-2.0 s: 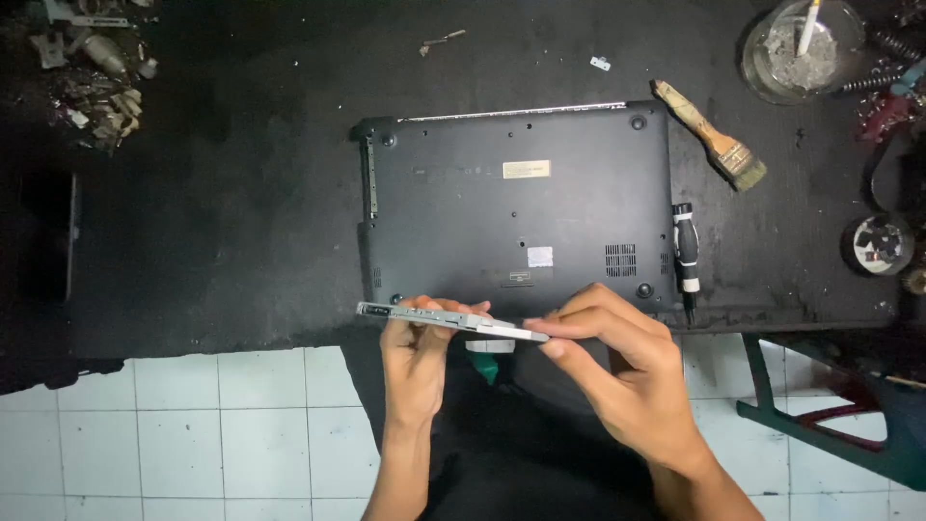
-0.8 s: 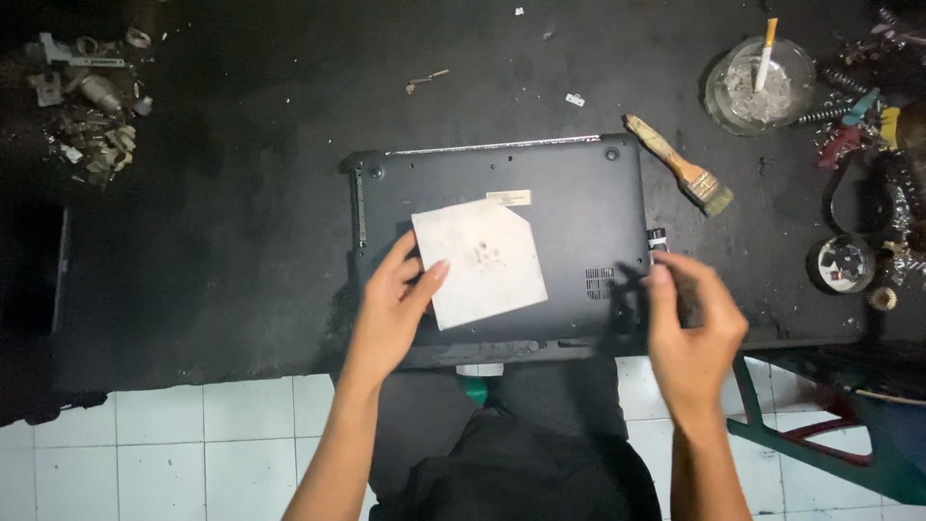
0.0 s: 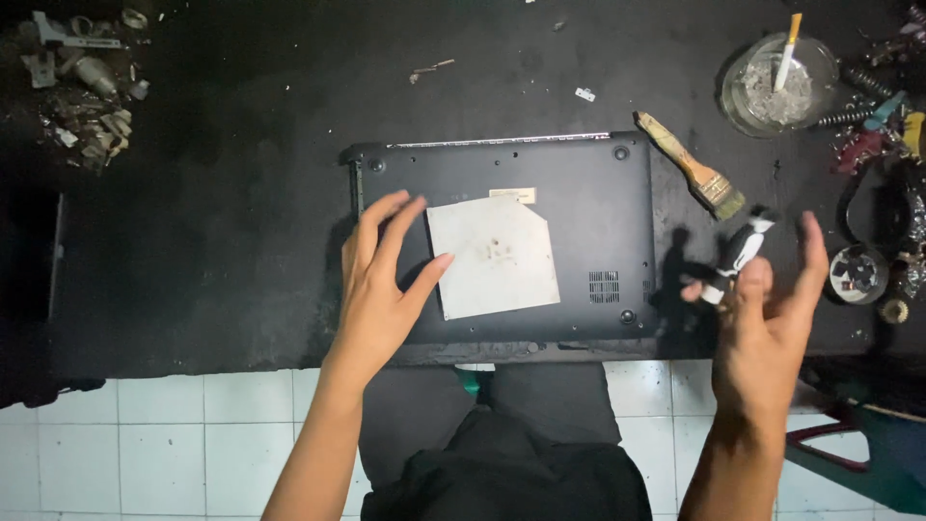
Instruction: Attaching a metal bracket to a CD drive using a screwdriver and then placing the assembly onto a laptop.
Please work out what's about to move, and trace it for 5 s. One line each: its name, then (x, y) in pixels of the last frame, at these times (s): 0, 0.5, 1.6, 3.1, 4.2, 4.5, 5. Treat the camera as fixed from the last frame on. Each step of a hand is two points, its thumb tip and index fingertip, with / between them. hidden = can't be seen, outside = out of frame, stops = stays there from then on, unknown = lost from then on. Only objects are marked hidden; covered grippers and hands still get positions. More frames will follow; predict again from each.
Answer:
black and white screwdriver: (738, 258) (625, 11) (579, 16) (559, 38) (539, 243) (544, 223) (535, 218)
left hand: (445, 259)/(425, 204) (459, 256)/(429, 206) (473, 266)/(433, 206) (444, 253)/(428, 212) (459, 223)/(436, 197) (448, 224)/(432, 196) (450, 238)/(440, 194)
right hand: (754, 262)/(806, 217) (608, 37)/outside (572, 54)/(636, 13) (576, 47)/(651, 8) (562, 207)/(588, 175) (573, 199)/(609, 158) (589, 202)/(610, 159)

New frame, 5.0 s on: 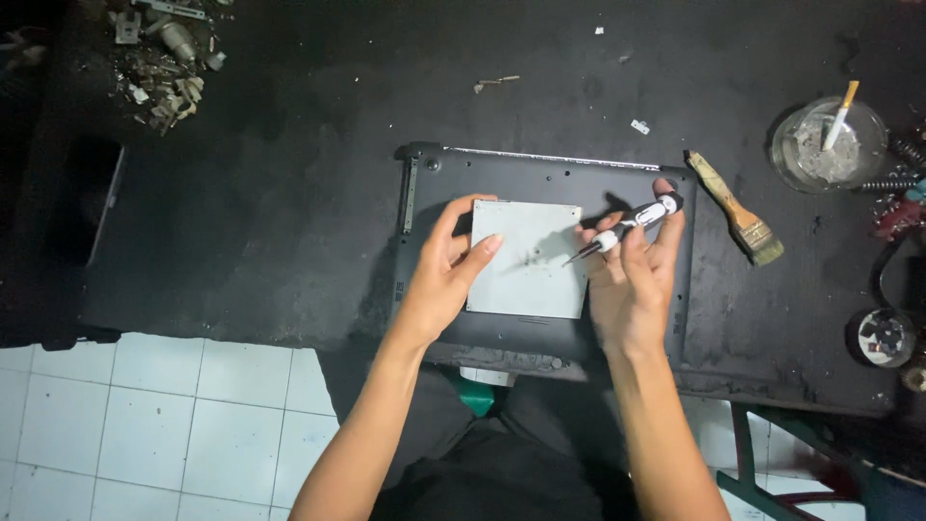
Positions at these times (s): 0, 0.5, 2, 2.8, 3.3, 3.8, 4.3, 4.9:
black and white screwdriver: (628, 226) (649, 220) (652, 217) (659, 292) (660, 353) (690, 415) (654, 401) (599, 372)
left hand: (501, 242)/(494, 199) (499, 235)/(481, 200) (512, 234)/(497, 197) (538, 326)/(533, 279) (552, 351)/(547, 337) (554, 366)/(542, 355) (541, 357)/(538, 350) (527, 339)/(528, 331)
right hand: (641, 227)/(663, 190) (666, 224)/(677, 191) (675, 222)/(687, 192) (642, 298)/(736, 275) (638, 352)/(766, 343) (657, 420)/(699, 390) (622, 387)/(738, 419) (552, 374)/(648, 393)

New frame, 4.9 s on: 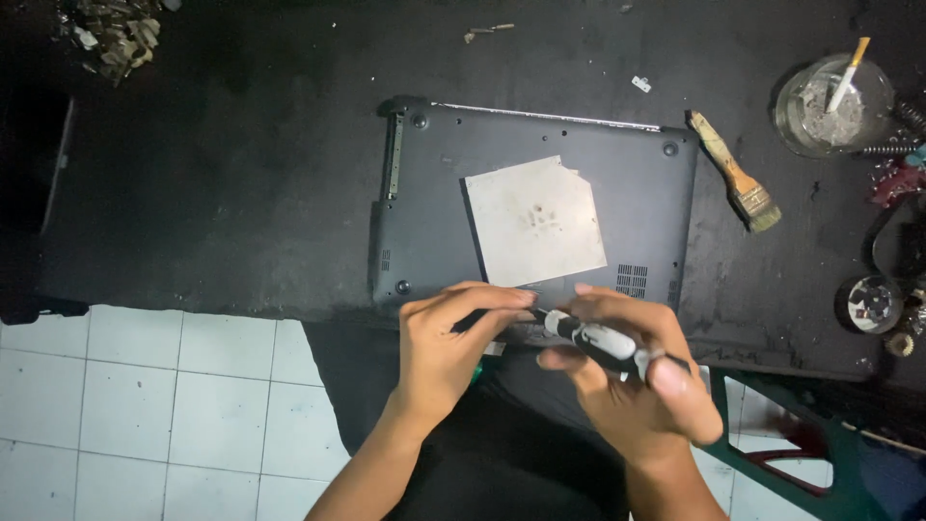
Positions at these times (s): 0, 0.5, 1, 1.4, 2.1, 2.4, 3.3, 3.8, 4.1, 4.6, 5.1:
silver slim CD drive: (535, 223) (527, 228) (561, 200) (564, 181) stops
black and white screwdriver: (605, 343) (589, 151) (672, 129) (646, 106) (595, 121) (577, 136) (572, 131) (566, 111) (572, 121) (566, 125) (567, 115)
left hand: (523, 309)/(525, 301) (499, 256)/(452, 199) (555, 169)/(547, 128) (554, 147)/(553, 105) (548, 155)/(542, 108) (546, 151)/(540, 108) (544, 155)/(528, 115) (540, 156)/(527, 116) (542, 155)/(528, 112) (539, 152)/(532, 106) (546, 157)/(530, 114)
right hand: (551, 345)/(662, 365) (570, 160)/(656, 111) (654, 124)/(766, 97) (617, 106)/(768, 78) (560, 124)/(658, 103) (541, 132)/(628, 130) (548, 136)/(620, 123) (536, 133)/(619, 85) (558, 130)/(637, 104) (528, 132)/(612, 109) (542, 125)/(625, 92)

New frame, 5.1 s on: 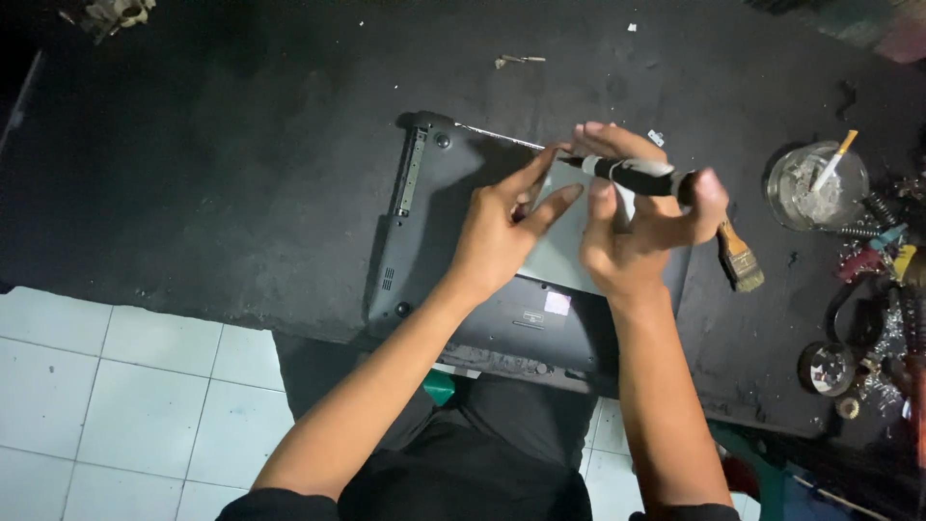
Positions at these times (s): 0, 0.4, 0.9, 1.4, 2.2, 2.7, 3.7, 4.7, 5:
black and white screwdriver: (629, 174) (619, 173) (623, 180) (632, 177) (624, 181) (637, 182) (621, 186) (631, 182) (649, 170)
right hand: (592, 175)/(706, 168) (574, 169)/(683, 161) (583, 184)/(677, 176) (599, 187)/(717, 176) (591, 189)/(676, 180) (591, 188)/(702, 176) (572, 175)/(676, 183) (586, 172)/(690, 177) (605, 169)/(715, 158)

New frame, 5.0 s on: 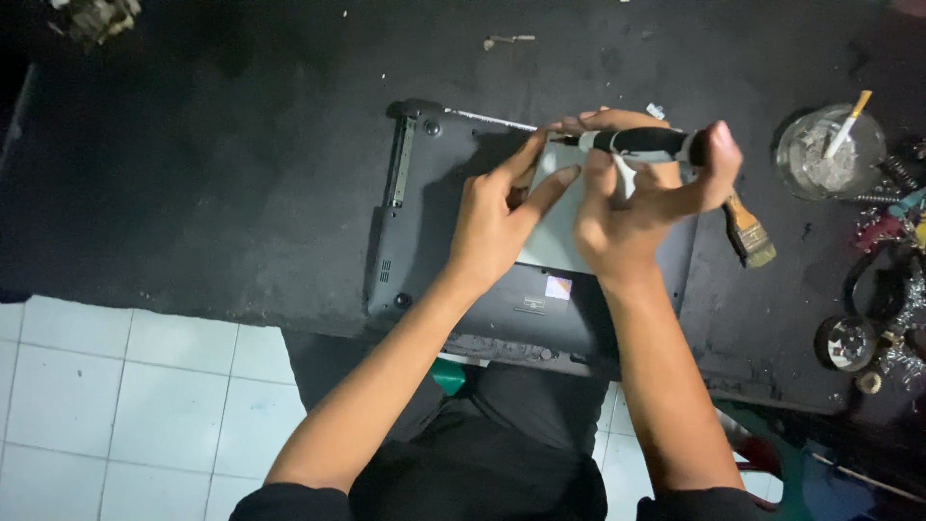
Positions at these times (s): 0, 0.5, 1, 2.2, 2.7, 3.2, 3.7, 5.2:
black and white screwdriver: (637, 143) (641, 151) (617, 158) (695, 139) (685, 149) (635, 172) (606, 182) (655, 140)
left hand: (572, 176)/(558, 128) (554, 160)/(574, 155) (555, 165)/(569, 143) (554, 164)/(574, 142) (572, 174)/(585, 166) (569, 170)/(577, 171) (560, 172)/(565, 181) (565, 177)/(579, 151)
right hand: (592, 145)/(704, 126) (613, 148)/(714, 147) (598, 150)/(673, 166) (663, 132)/(757, 151) (648, 151)/(739, 151) (604, 163)/(703, 186) (587, 163)/(661, 210) (618, 145)/(769, 128)

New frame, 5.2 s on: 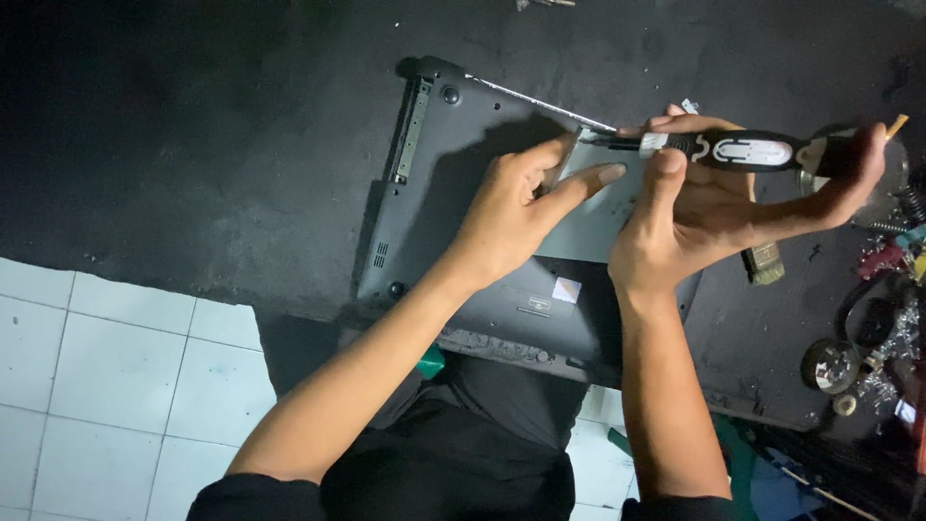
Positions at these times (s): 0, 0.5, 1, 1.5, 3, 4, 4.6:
right hand: (676, 149)/(869, 155) (678, 151)/(858, 145) (681, 141)/(858, 142) (678, 142)/(854, 143) (695, 127)/(873, 146) (671, 139)/(856, 139) (674, 137)/(855, 139)

